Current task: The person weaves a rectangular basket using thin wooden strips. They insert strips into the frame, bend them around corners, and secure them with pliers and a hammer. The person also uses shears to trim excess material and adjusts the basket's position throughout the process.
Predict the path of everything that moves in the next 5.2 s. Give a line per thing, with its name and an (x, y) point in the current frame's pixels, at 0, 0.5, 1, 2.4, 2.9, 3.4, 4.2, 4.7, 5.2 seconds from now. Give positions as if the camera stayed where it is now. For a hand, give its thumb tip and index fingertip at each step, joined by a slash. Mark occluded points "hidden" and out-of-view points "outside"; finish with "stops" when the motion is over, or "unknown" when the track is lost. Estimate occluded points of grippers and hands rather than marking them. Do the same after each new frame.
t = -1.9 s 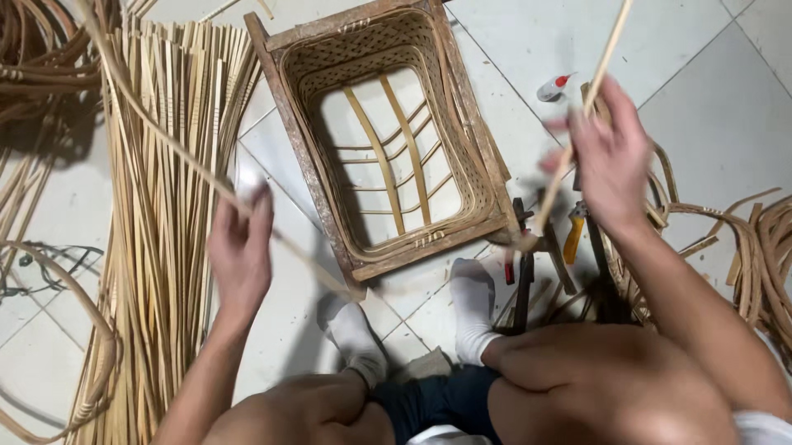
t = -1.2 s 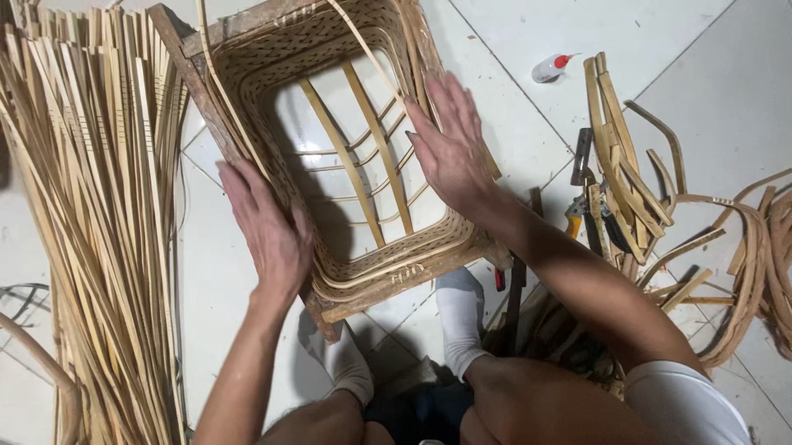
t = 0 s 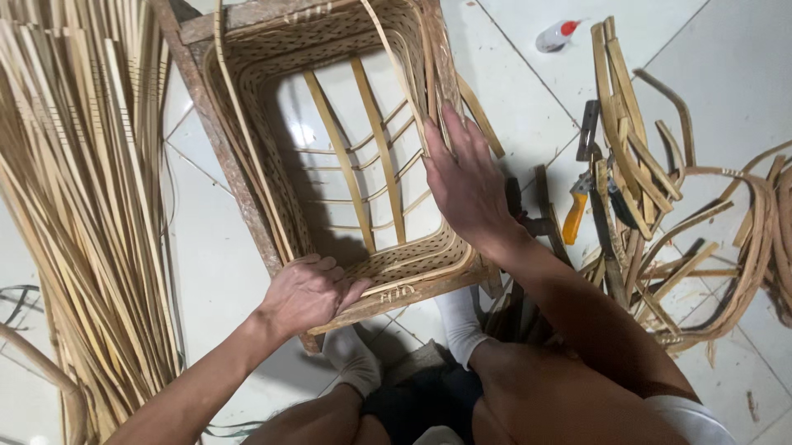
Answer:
rectangular woven basket in a wooden frame: (340, 146) (347, 145) (346, 145) (353, 154) (352, 149) (346, 157) (360, 162) stops
long thin pale rattan strip: (394, 281) (400, 278) (387, 272) (399, 287) (402, 290) (403, 291) (406, 292) (397, 283) (395, 286)
left hand: (360, 288)/(313, 306) (379, 281)/(362, 279) (455, 268)/(454, 261) (319, 180)/(305, 144) (332, 258)/(329, 229) (367, 305)/(338, 306) outside (311, 47)/(327, 47) (332, 40)/(343, 29)
right hand: (428, 166)/(430, 124) (429, 161)/(432, 119) (433, 161)/(436, 118) (435, 171)/(437, 130) (433, 169)/(430, 131) (429, 173)/(426, 136) (436, 181)/(437, 139) (424, 172)/(482, 99) (415, 109)/(459, 53)

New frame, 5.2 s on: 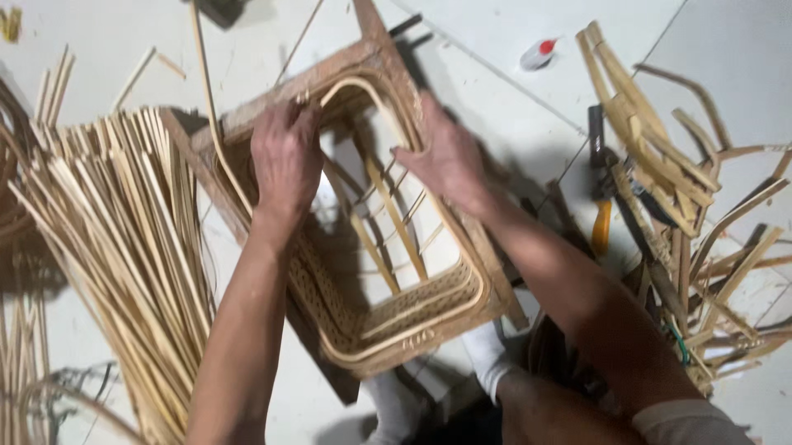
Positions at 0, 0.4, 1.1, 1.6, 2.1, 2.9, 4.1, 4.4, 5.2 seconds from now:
rectangular woven basket in a wooden frame: (356, 210) (359, 206) (352, 221) (338, 225) (335, 222) (354, 224) (324, 233) (325, 225) (334, 232)
long thin pale rattan strip: (415, 328) (421, 335) (417, 344) (417, 348) (425, 352) (414, 356) (397, 357) (404, 349) (404, 353)
flat curved bamboo slat: hidden hidden hidden hidden hidden hidden (442, 245) (431, 226) (433, 234)
left hand: (305, 113)/(313, 100) (302, 110)/(318, 100) (345, 97)/(304, 71) (359, 88)/(311, 62) (355, 97)/(305, 68) (355, 87)/(310, 68) (342, 87)/(301, 61) (335, 85)/(296, 72) (347, 84)/(300, 64)
right hand: (399, 151)/(431, 86) (384, 116)/(421, 50) (394, 127)/(409, 69) (465, 318)/(490, 326) (479, 318)/(502, 316) (377, 89)/(390, 43) (407, 73)/(390, 89) (389, 96)/(380, 59) (369, 126)/(368, 96)

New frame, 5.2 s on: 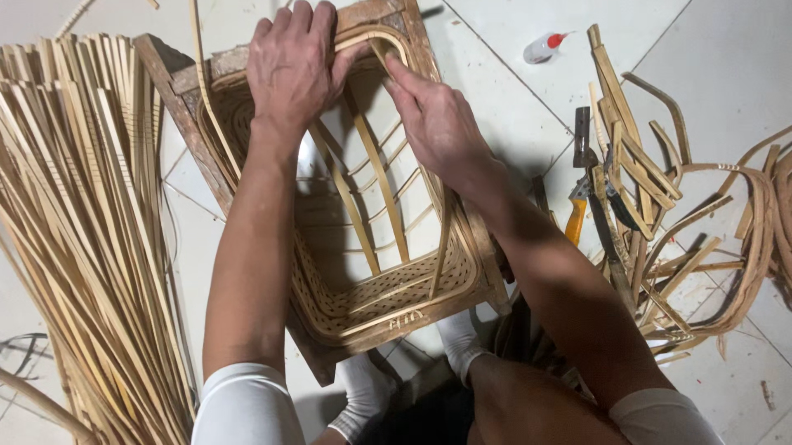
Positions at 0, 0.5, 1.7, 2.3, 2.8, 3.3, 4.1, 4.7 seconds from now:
rectangular woven basket in a wooden frame: (344, 183) (337, 185) (354, 178) (343, 171) (351, 172) (346, 173) (312, 172) (340, 179)
long thin pale rattan strip: (402, 310) (371, 326) (399, 300) (397, 295) (398, 294) (376, 310) (372, 294) (390, 290)
flat curved bamboo slat: (445, 192) (420, 155) stops
dark hammer: hidden (533, 257) (533, 257) (533, 257) (533, 257) (533, 257) (533, 257) (574, 277)
right hand: (392, 82)/(392, 56) (359, 279)/(351, 260) (292, 112)/(272, 93) (272, 77)/(277, 76) (239, 72)/(240, 55) (350, 284)/(337, 274) (494, 243)/(488, 232) (562, 273)/(571, 264)

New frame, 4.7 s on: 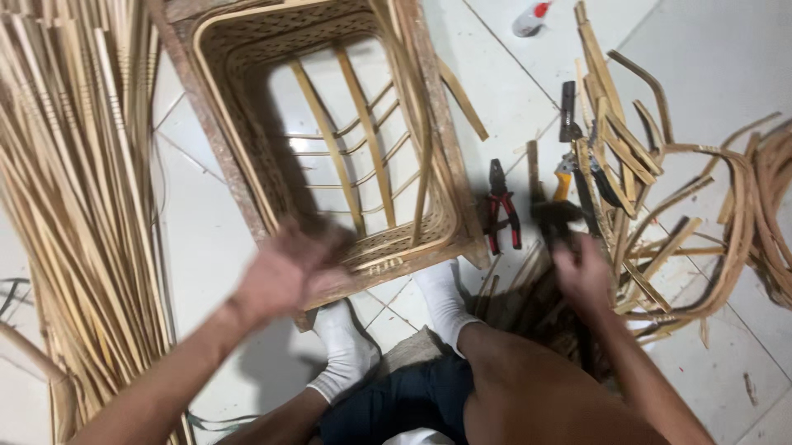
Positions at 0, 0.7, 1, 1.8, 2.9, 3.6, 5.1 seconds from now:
rectangular woven basket in a wooden frame: (332, 133) (335, 136) (332, 128) (312, 125) (347, 127) (360, 142) (351, 147)
long thin pale rattan strip: (381, 257) (381, 257) (381, 257) (368, 259) (394, 251) (393, 270) (405, 277)
dark hammer: (569, 253) (480, 278) (509, 278) (535, 293) (564, 286) stops
left hand: (344, 264)/(337, 223) (325, 282)/(352, 241) (331, 280)/(351, 241) (343, 292)/(338, 259) (213, 74)/(153, 5) (243, 100)/(179, 45) (289, 43)/outside
right hand: (557, 248)/(566, 240) (448, 292)/(431, 257) (485, 274)/(476, 248) (497, 286)/(493, 256) (321, 296)/(314, 257) (340, 129)/(322, 104) outside

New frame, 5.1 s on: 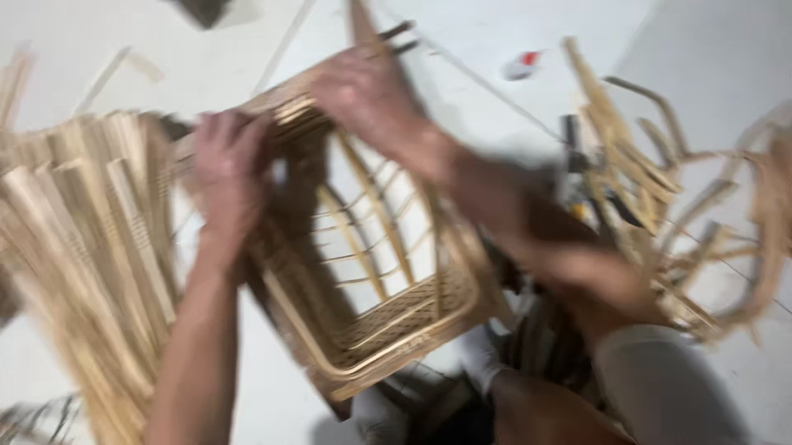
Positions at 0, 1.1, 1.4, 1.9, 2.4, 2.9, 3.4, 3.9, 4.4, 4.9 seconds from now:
rectangular woven basket in a wooden frame: (340, 222) (320, 198) (310, 201) (326, 212) (328, 209) (328, 212) (315, 220) (318, 223) (320, 222) (327, 224)
long thin pale rattan strip: (408, 339) (392, 317) (384, 322) (388, 322) (394, 316) (393, 319) (385, 339) (396, 339) stops
yellow and black handled shears: (584, 198) (584, 198) (584, 198) (567, 197) (727, 183) (528, 193) (339, 202) (304, 175) (302, 171) (308, 168)
wooden-handled knife: (596, 249) (596, 249) (596, 249) (605, 237) (616, 224) (573, 195) stops
left hand: (267, 154)/(266, 118) (251, 122)/(256, 109) (238, 119)/(244, 105) (241, 116)/(247, 107) (248, 114)/(249, 93) (239, 117)/(247, 98) (248, 134)/(249, 114) (253, 123)/(259, 105) (254, 130)/(257, 109) (257, 128)/(258, 107)
right hand: (310, 102)/(311, 103) (569, 189)/(580, 177) (607, 220)/(619, 210) (552, 214)/(595, 194) (714, 190)/(739, 162) unknown

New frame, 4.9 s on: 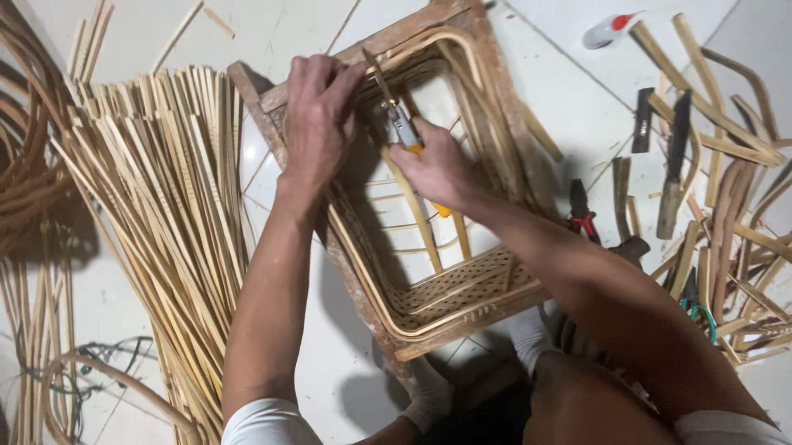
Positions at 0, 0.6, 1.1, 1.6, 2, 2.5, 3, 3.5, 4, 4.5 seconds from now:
flat curved bamboo slat: (505, 148) (505, 148) (500, 172) (532, 180) (587, 140) (590, 128) stops
yellow and black handled shears: (402, 126) (676, 140) (667, 153) stops
left hand: (356, 87)/(362, 65) (352, 77)/(369, 62) (359, 78)/(366, 65) (360, 85)/(367, 62) (363, 104)/(373, 77) (372, 113)/(376, 94) (374, 118)/(369, 105) (375, 120)/(369, 107) (378, 117)/(369, 111) (379, 107)/(372, 110)
right hand: (396, 148)/(402, 151) (637, 161)/(705, 135) (433, 86)/(443, 60) (453, 49)/(445, 8) (470, 83)/(462, 83) (384, 82)/(383, 92) (386, 77)/(384, 83) (386, 82)/(385, 87) (383, 89)/(383, 92) (448, 73)/(461, 45)

